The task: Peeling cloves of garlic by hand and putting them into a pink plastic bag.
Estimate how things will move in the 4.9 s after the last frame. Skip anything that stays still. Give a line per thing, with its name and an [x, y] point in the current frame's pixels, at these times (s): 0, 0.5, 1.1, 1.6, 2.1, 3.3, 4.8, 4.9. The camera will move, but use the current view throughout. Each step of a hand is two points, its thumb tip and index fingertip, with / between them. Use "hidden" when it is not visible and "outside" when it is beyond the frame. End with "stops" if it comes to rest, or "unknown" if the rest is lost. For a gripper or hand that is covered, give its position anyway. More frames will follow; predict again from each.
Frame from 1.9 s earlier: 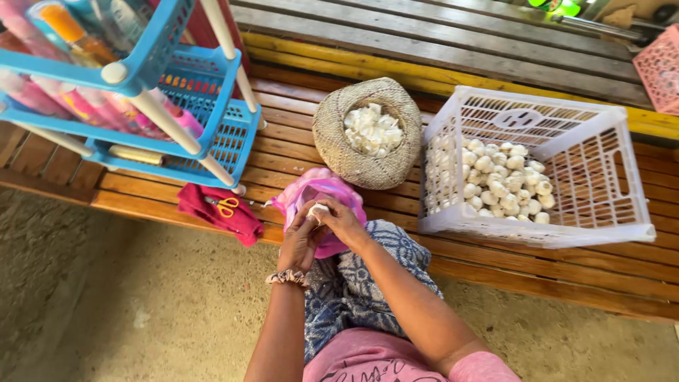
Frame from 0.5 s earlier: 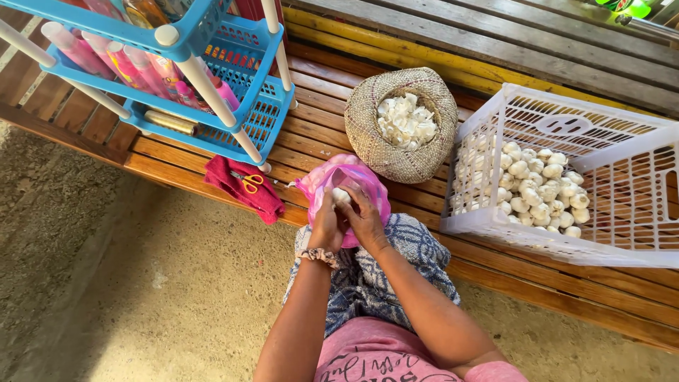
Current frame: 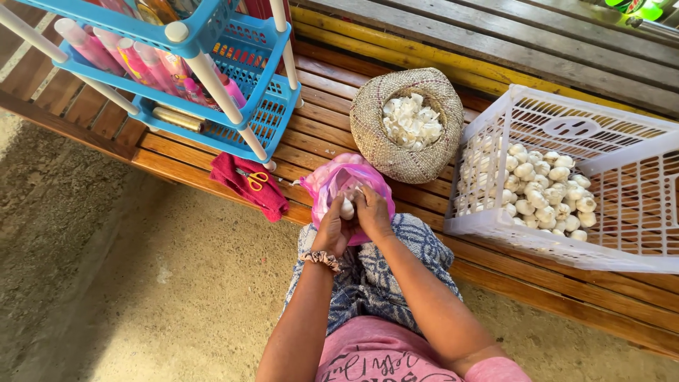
white garlic bulb: [347, 208] [342, 208] [349, 203] [341, 199] [335, 210] [390, 188] hidden hidden
left hand: [341, 193]/[353, 193] [327, 197]/[353, 196] [332, 190]/[353, 202] [326, 196]/[353, 195] [326, 194]/[346, 205] [350, 212]/[350, 206] [364, 209]/[362, 198] [364, 208]/[360, 196]
right hand: [356, 191]/[356, 190] [365, 193]/[357, 187] [355, 194]/[355, 192] [343, 206]/[345, 192] [355, 194]/[354, 190] [406, 183]/[385, 183] [435, 188]/[421, 190] [451, 181]/[442, 178]

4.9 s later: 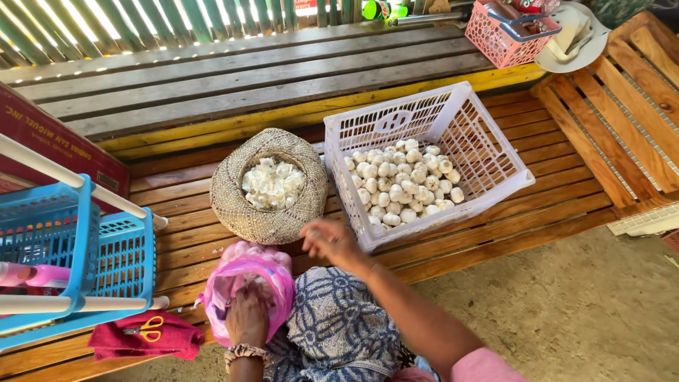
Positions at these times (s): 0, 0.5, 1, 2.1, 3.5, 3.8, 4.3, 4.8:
left hand: [260, 295]/[252, 286] [264, 286]/[253, 270] [260, 283]/[245, 266] [256, 282]/[246, 277] [227, 304]/[232, 291] [230, 296]/[239, 288] [223, 298]/[227, 297] [228, 310]/[222, 300]
right hand: [308, 235]/[302, 236] [373, 195]/[356, 175] [431, 180]/[428, 166] [336, 238]/[334, 229] [236, 300]/[228, 294] [242, 292]/[233, 290] [239, 294]/[234, 290] [249, 281]/[243, 276]

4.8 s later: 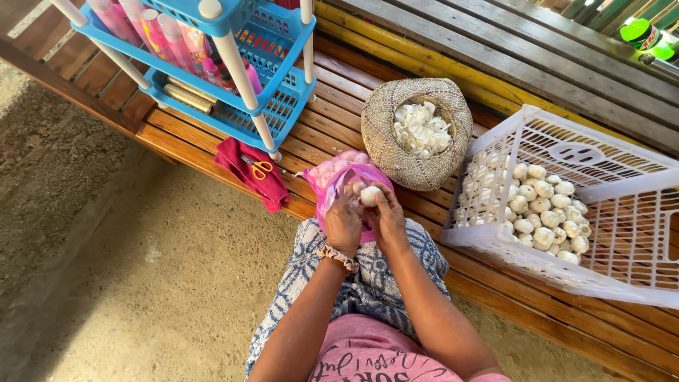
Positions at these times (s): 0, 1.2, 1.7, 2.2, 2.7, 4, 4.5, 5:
white garlic bulb: [370, 196] [371, 193] [362, 194] [362, 195] [356, 200] [357, 192] stops
left hand: [352, 201]/[351, 190] [370, 196]/[365, 186] [364, 198]/[361, 191] [360, 202]/[360, 187] [349, 202]/[361, 184] [353, 195]/[356, 178] [344, 189]/[360, 198] [358, 195]/[366, 192]
right hand: [380, 192]/[376, 184] [381, 194]/[376, 182] [363, 204]/[371, 190] [369, 196]/[370, 185] [375, 194]/[375, 194] [366, 206]/[368, 203] [370, 198]/[365, 189] [367, 190]/[362, 189]

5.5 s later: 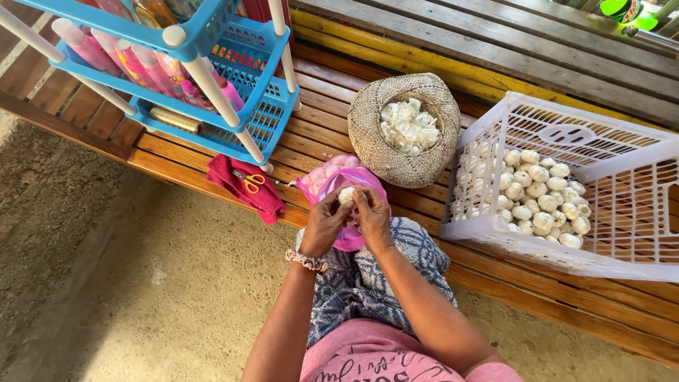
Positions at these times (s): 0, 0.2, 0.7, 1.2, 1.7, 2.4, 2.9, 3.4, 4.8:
left hand: [352, 202]/[354, 189] [356, 204]/[353, 185] [346, 199]/[349, 183] [345, 199]/[349, 182] [350, 204]/[353, 185] [350, 208]/[353, 187] [348, 201]/[352, 189] [342, 200]/[343, 189] [333, 196]/[341, 187]
right hand: [357, 192]/[351, 193] [364, 189]/[355, 192] [353, 198]/[352, 190] [353, 209]/[350, 204] [342, 204]/[341, 185] [344, 194]/[340, 190] [355, 183]/[353, 187] [360, 183]/[349, 188] [341, 208]/[342, 189]

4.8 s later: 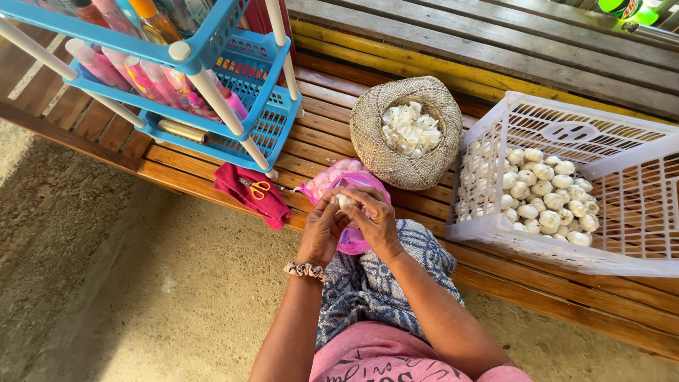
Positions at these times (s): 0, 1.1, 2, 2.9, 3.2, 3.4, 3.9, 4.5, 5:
white garlic bulb: [346, 202] [344, 207] [337, 209] [336, 213] [339, 211] [343, 210] [374, 206] [525, 176] hidden
left hand: [334, 199]/[341, 190] [331, 199]/[345, 198] [322, 198]/[344, 201] [321, 201]/[340, 203] [325, 200]/[342, 198] [336, 204]/[346, 195] [333, 208]/[344, 205] [351, 240]/[355, 231] [352, 250]/[357, 243]
right hand: [341, 210]/[342, 192] [339, 215]/[341, 196] [354, 200]/[351, 192] [358, 199]/[361, 193] [344, 219]/[349, 199] [341, 225]/[351, 195] [386, 203]/[366, 204] [515, 181]/[526, 175] [355, 220]/[347, 211]

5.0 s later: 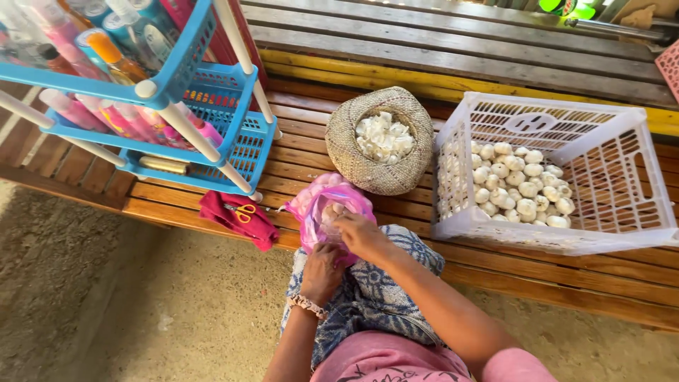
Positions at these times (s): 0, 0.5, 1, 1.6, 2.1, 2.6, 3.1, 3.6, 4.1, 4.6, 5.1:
left hand: [343, 261]/[347, 254] [336, 261]/[341, 255] [337, 250]/[343, 242] [342, 227]/[337, 209] [344, 228]/[338, 213] [341, 229]/[332, 214] [338, 224]/[336, 212] [336, 222]/[336, 215] [334, 219]/[335, 217] [337, 217]/[336, 207] [335, 222]/[335, 210]
right hand: [343, 232]/[334, 224] [329, 225]/[337, 214] [350, 230]/[341, 218] [348, 222]/[342, 208] [346, 218]/[340, 215] [345, 216]/[339, 217] [339, 220]/[335, 215] [338, 215]/[335, 217] [347, 214]/[342, 208] [345, 217]/[339, 208] [353, 215]/[344, 203]

